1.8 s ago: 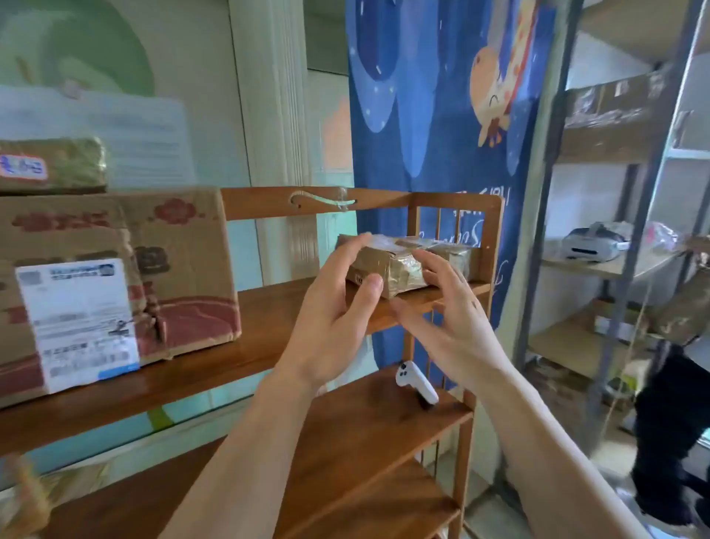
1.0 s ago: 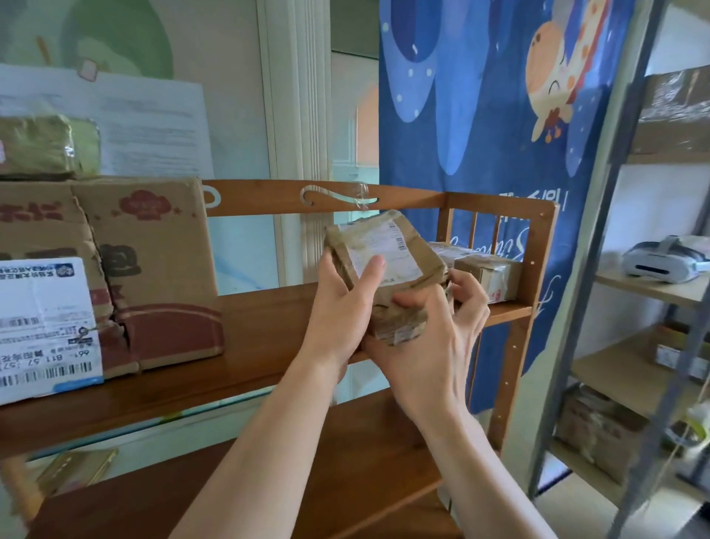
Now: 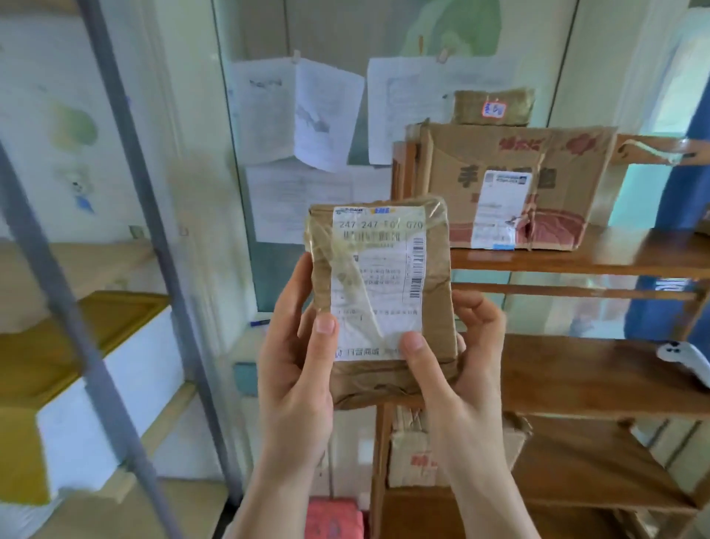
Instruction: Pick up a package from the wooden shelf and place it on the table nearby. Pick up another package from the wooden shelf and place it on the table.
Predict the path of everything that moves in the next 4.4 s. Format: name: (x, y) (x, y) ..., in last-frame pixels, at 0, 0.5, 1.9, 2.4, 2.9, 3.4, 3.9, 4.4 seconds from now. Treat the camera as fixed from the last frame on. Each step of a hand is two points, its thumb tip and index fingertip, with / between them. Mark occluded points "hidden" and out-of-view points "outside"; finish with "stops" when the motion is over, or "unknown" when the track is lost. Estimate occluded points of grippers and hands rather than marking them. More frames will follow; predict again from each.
crumpled brown taped package: (380, 300) (118, 335) outside outside outside stops
left hand: (319, 320)/(308, 263) outside outside outside outside (173, 324)/(205, 223) outside outside
right hand: (408, 336)/(443, 302) (193, 292)/(139, 303) outside outside outside (207, 398)/(364, 275) outside outside

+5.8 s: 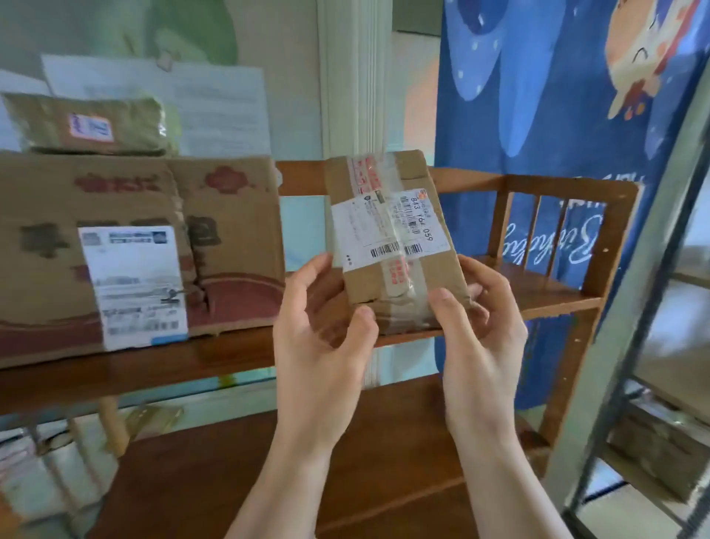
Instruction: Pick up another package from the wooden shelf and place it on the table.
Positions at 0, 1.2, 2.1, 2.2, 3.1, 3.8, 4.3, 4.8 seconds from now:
flat cardboard box with red-printed tape: (394, 242) hidden hidden hidden hidden outside outside outside

